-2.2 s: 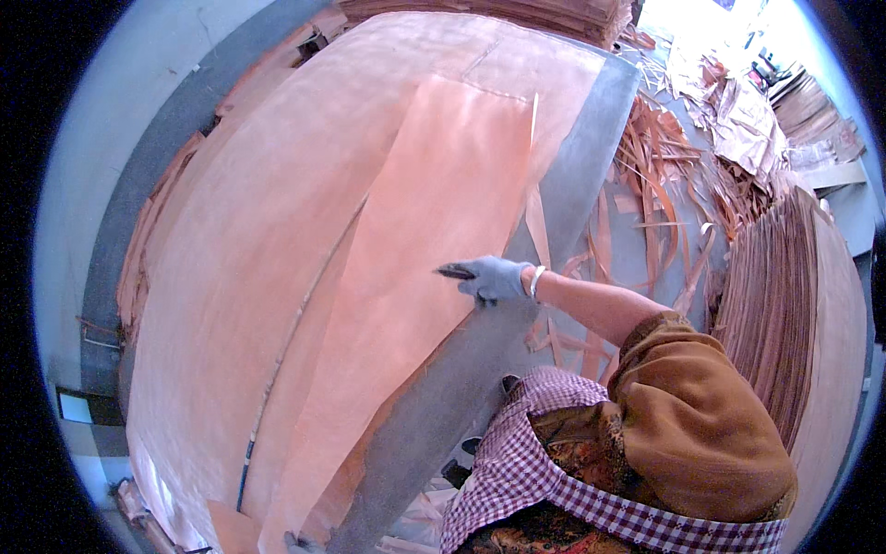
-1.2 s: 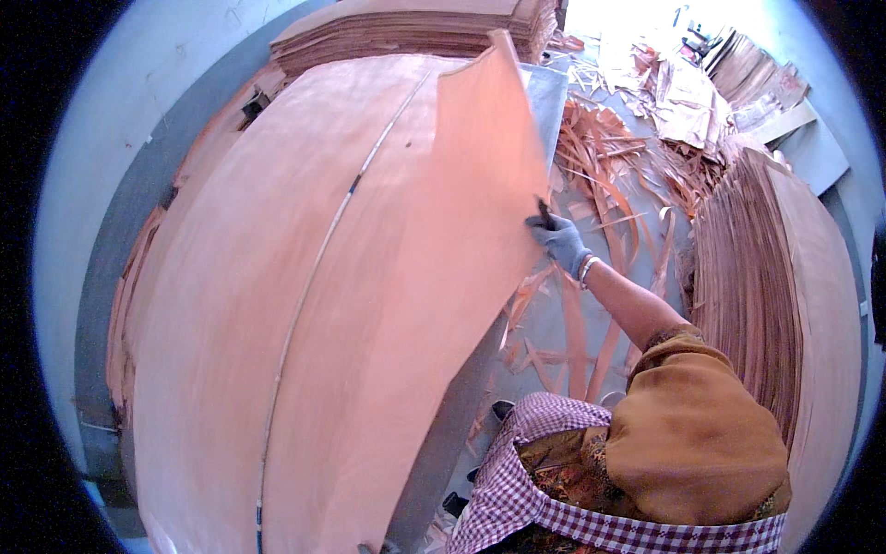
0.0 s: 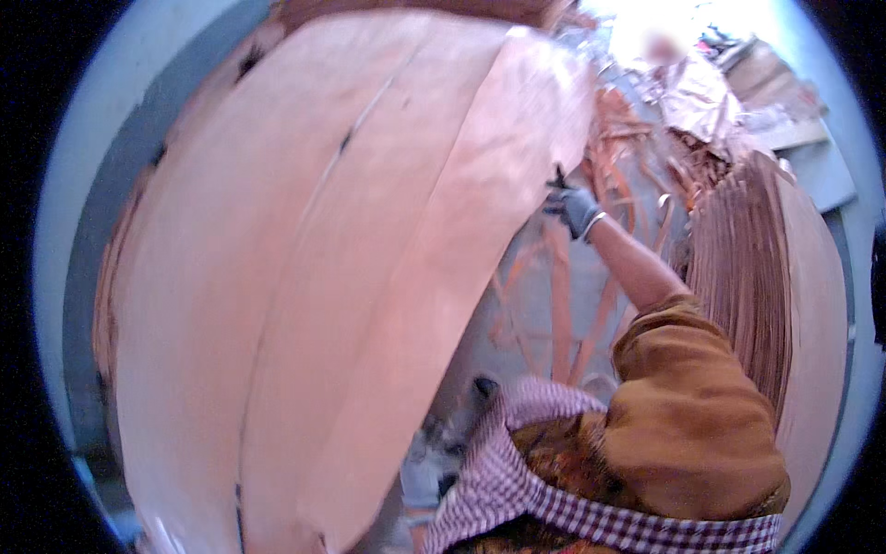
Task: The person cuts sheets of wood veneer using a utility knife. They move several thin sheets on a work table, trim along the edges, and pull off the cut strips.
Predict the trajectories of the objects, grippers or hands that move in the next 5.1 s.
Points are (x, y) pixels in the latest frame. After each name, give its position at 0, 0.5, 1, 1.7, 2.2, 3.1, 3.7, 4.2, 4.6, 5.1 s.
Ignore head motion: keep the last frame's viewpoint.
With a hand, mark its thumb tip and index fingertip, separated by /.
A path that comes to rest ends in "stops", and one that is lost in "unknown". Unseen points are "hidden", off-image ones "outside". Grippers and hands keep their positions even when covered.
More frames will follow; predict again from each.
utility knife: (559, 180) (507, 286) (447, 411) (458, 391) (472, 392) (350, 522) (359, 498) (362, 506) (398, 521) (413, 486)
long narrow veneer sheet with knots: (446, 284) (390, 444) (345, 509) (362, 488) (367, 482) (335, 533) outside outside (322, 536) (326, 534)
left hand: (422, 444)/(429, 427) outside outside outside outside outside outside outside outside outside
right hand: (554, 193)/(548, 186) (511, 294)/(493, 281) (454, 415)/(435, 403) (476, 398)/(472, 383) (493, 395)/(488, 381) (361, 525)/(360, 519) (367, 503)/(368, 500) (370, 512)/(367, 505) (397, 530)/(402, 521) (398, 489)/(403, 487)

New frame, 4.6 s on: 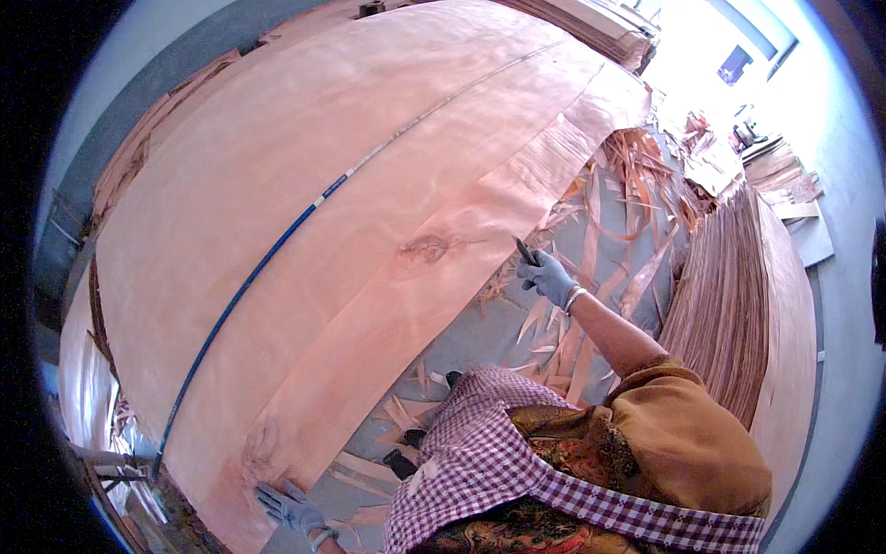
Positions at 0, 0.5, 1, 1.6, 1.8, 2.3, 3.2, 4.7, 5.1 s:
utility knife: (525, 252) (537, 232) (533, 233) (489, 222) (379, 284) (315, 340) (294, 351) (250, 479) (301, 439)
long narrow veneer sheet with knots: (408, 284) (415, 281) (445, 260) (361, 341) (338, 364) (294, 414) (290, 418) (314, 443) (330, 399)
left hand: (281, 488)/(257, 486) (283, 489)/(261, 488) (288, 484)/(263, 486) (303, 516)/(276, 513) (296, 525)/(273, 527) (270, 512)/(248, 517) (270, 517)/(247, 519) (254, 517)/(229, 521) (269, 501)/(241, 495)
right hand: (518, 267)/(521, 263) (520, 237)/(520, 243) (516, 239)/(518, 245) (478, 242)/(475, 219) (384, 303)/(375, 295) (321, 345)/(308, 338) (307, 356)/(299, 351) (260, 471)/(261, 464) (317, 433)/(313, 428)

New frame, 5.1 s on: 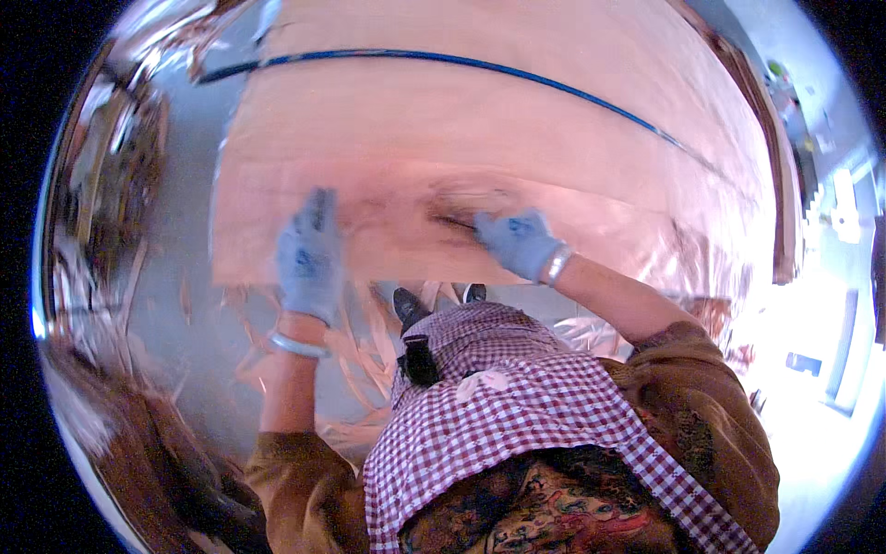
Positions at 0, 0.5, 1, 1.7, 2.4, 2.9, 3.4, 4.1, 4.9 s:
utility knife: (460, 222) (530, 221) (600, 226) (666, 257) (678, 252) (681, 251) (677, 249) (725, 257) (744, 261)
long narrow veneer sheet with knots: (568, 235) (597, 222) (653, 246) (645, 259) (660, 260) (670, 265) (680, 264) (678, 260) (711, 272)
left hand: (330, 234)/(308, 195) (376, 245)/(351, 196) (556, 247)/(553, 209) (593, 261)/(585, 225) (643, 262)/(642, 234) (661, 236)/(656, 232) (673, 265)/(673, 245) (658, 259)/(660, 236) (711, 276)/(712, 254)
right hand: (489, 235)/(489, 228) (558, 233)/(554, 225) (615, 242)/(611, 238) (681, 265)/(677, 262) (690, 257)/(687, 254) (692, 258)/(689, 254) (690, 253)/(686, 251) (727, 263)/(723, 261) (748, 268)/(745, 264)

